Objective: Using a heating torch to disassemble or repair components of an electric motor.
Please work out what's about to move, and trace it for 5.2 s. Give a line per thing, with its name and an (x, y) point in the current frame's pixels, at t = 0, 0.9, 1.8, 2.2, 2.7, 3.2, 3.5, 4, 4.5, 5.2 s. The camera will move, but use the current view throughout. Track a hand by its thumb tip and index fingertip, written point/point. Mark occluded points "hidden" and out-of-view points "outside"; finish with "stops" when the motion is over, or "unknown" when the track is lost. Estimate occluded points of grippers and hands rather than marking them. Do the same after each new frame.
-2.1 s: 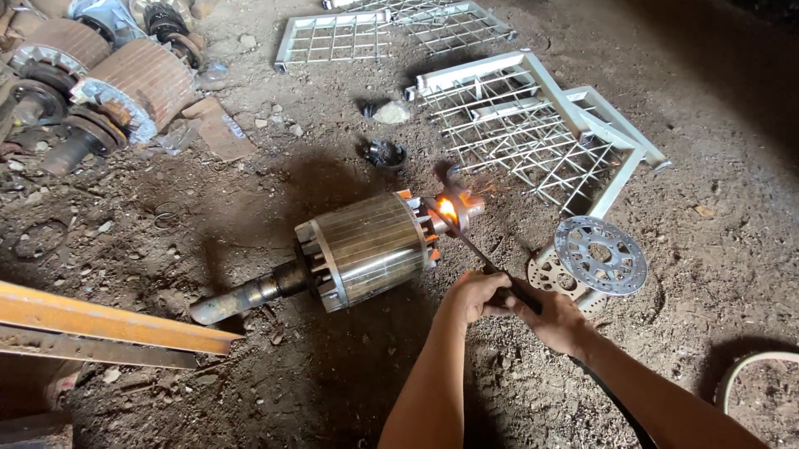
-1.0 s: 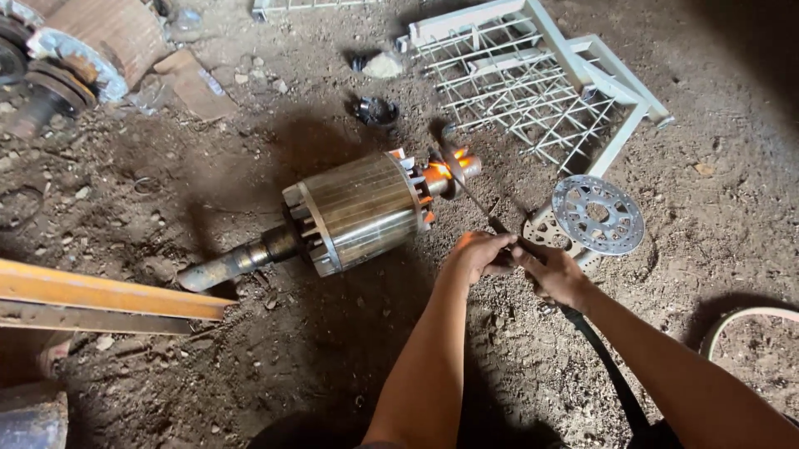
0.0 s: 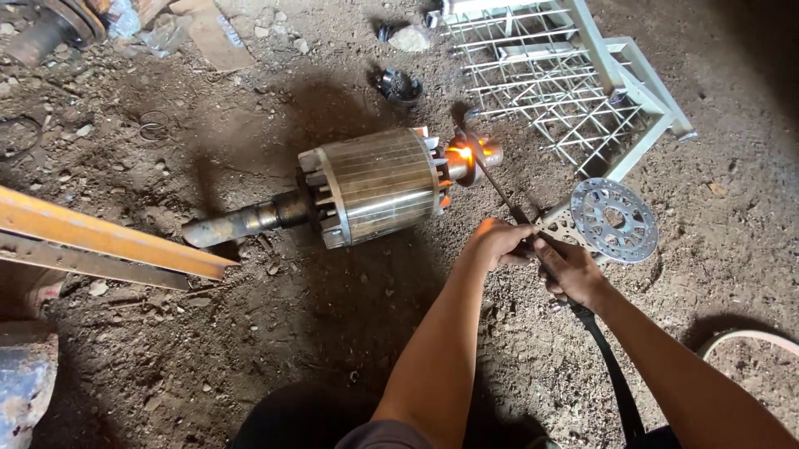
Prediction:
gas cutting torch with black hose: (519, 217) (519, 225) (512, 210) (521, 186) (516, 178) (499, 168) (488, 171) (487, 177) (488, 192) (535, 188)
left hand: (533, 230)/(532, 240) (533, 238)/(534, 244) (533, 223)/(524, 236) (543, 191)/(518, 214) (540, 181)/(504, 189) (528, 175)/(492, 182) (528, 178)/(492, 186) (528, 181)/(495, 189) (541, 186)/(506, 195) (570, 201)/(525, 203)
right hand: (538, 242)/(530, 258) (532, 260)/(532, 243) (526, 255)/(526, 237) (533, 219)/(519, 227) (525, 190)/(504, 203) (491, 191)/(485, 196) (473, 199)/(463, 201) (475, 196)/(462, 199) (478, 205)/(460, 199) (548, 219)/(531, 229)

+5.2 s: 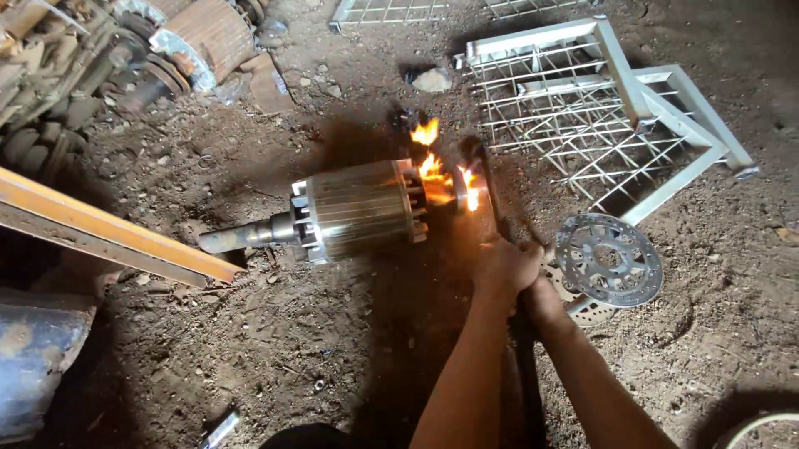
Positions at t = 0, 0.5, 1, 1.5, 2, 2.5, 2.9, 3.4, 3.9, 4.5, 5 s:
gas cutting torch with black hose: (502, 229) (503, 233) (484, 231) (491, 221) stops
left hand: (534, 245)/(494, 245) (536, 250)/(493, 250) (517, 246)/(475, 244) (510, 227)/(476, 237) (496, 231)/(474, 239) (497, 228)/(470, 234) stops
right hand: (519, 265)/(502, 274) (513, 266)/(502, 283) (491, 256)/(469, 255) (509, 236)/(479, 247) (513, 232)/(486, 257) (510, 232)/(484, 258) (513, 230)/(487, 257) (518, 227)/(489, 251) (507, 232)/(483, 257) stops

